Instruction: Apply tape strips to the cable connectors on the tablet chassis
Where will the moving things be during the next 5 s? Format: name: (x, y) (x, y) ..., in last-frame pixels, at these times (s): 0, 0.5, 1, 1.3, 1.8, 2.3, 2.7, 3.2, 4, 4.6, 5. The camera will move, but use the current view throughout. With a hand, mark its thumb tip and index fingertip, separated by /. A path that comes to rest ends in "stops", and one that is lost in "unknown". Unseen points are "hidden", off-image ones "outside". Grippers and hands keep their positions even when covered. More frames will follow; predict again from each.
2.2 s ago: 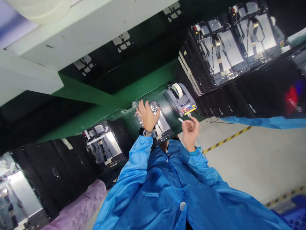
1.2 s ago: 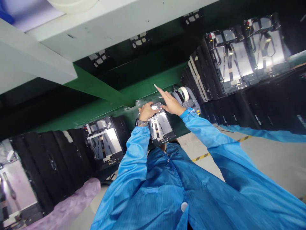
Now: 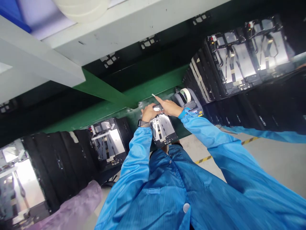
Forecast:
short white tape strip: (153, 95) (167, 90) (154, 102) (140, 107) (136, 111) (145, 116) hidden hidden hidden hidden hidden
left hand: (163, 111)/(158, 106) (163, 111)/(157, 105) (141, 119)/(137, 114) (147, 120)/(143, 116) (147, 119)/(145, 115) (147, 119)/(143, 115) (147, 119)/(142, 115) (147, 119)/(140, 114) (147, 119)/(147, 116) stops
right hand: (163, 111)/(155, 96) (166, 105)/(167, 91) (154, 116)/(154, 105) (150, 116)/(142, 108) (148, 116)/(138, 112) (148, 123)/(146, 116) (151, 124)/(150, 115) (149, 125)/(149, 118) (153, 120)/(147, 120) (150, 124)/(147, 117) (156, 124)/(149, 117)

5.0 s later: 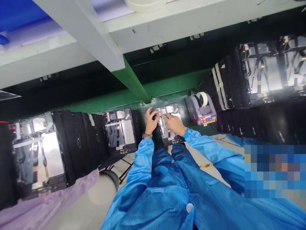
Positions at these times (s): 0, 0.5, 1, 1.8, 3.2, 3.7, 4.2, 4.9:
black and silver tablet chassis: (171, 123) (171, 123) (171, 123) (171, 126) hidden (117, 131) stops
short white tape strip: hidden hidden hidden hidden (208, 125) (206, 125) (207, 130) (182, 94)
right hand: (168, 122)/(162, 114) (168, 121)/(160, 115) (174, 121)/(169, 117) (180, 130)/(181, 122) (205, 133)/(203, 135) (207, 124)/(206, 126) (206, 129)/(207, 131) (180, 108)/(182, 95)

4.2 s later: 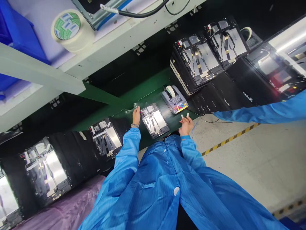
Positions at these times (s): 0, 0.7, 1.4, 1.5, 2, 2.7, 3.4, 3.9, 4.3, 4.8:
short white tape strip: (182, 116) (152, 93) (149, 99) (148, 99) (145, 98) (158, 97) (133, 107) (136, 109) hidden hidden
short white tape strip: (187, 115) hidden hidden hidden hidden hidden hidden hidden (142, 117) (142, 117)
right hand: (182, 116)/(185, 117) (156, 105)/(154, 93) (158, 108)/(150, 100) (158, 108)/(150, 100) (155, 108)/(148, 97) (154, 111)/(157, 98) (145, 114)/(135, 108) (144, 114)/(137, 109) (143, 120)/(143, 116) (144, 118)/(142, 116)

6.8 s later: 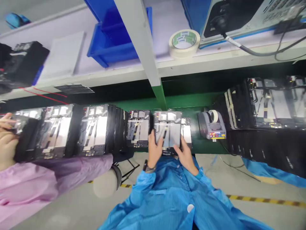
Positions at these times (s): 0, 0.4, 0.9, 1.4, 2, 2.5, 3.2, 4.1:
black and silver tablet chassis: (167, 132) (141, 125) (140, 122) (139, 125) stops
short white tape strip: hidden (216, 141) (218, 139) (217, 141) (204, 122) (196, 109) (194, 108) (188, 111)
left hand: (161, 137)/(154, 128) (143, 132)/(135, 124) (150, 114)/(148, 108) unknown
right hand: (175, 145)/(180, 134) (152, 141)/(153, 130) (216, 140)/(215, 142) (215, 140)/(217, 143) (196, 133)/(203, 129) (191, 122)/(195, 112) (190, 123)/(194, 111) (191, 123)/(187, 113)

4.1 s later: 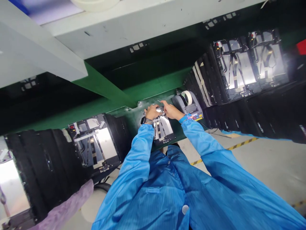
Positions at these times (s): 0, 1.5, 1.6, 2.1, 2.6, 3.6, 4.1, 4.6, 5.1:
short white tape strip: (159, 101) (169, 93) (171, 94) (168, 101) (142, 109) hidden hidden hidden hidden
left hand: (163, 113)/(160, 107) (163, 113)/(160, 108) (164, 114)/(160, 108) (143, 114)/(142, 110) (148, 120)/(145, 116) (148, 120)/(144, 116) (148, 120)/(144, 115) (149, 120)/(148, 116) (149, 119)/(149, 117)
right hand: (167, 113)/(160, 102) (165, 111)/(170, 95) (166, 111)/(172, 97) (162, 116)/(166, 104) (153, 118)/(145, 109) (151, 123)/(150, 117) (153, 125)/(151, 119) (153, 124)/(150, 119) (154, 122)/(151, 119)

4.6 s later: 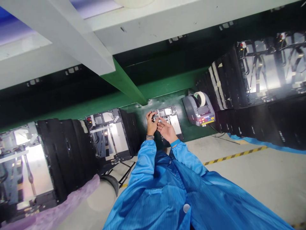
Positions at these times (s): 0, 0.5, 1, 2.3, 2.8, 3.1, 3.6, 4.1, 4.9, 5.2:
black and silver tablet chassis: (168, 125) (168, 125) (168, 125) (136, 136) (106, 138) (102, 135) (103, 140) stops
short white tape strip: hidden hidden hidden (205, 125) (205, 125) (205, 125) (204, 125) (204, 125) (178, 97) (178, 94)
left hand: (158, 118)/(157, 114) (158, 117)/(159, 115) (158, 117)/(159, 114) (128, 147)/(113, 139) (125, 137)/(100, 130) (129, 137)/(107, 122) (163, 127)/(156, 116) (173, 114)/(168, 107) (170, 111)/(167, 106) (171, 111)/(167, 107)

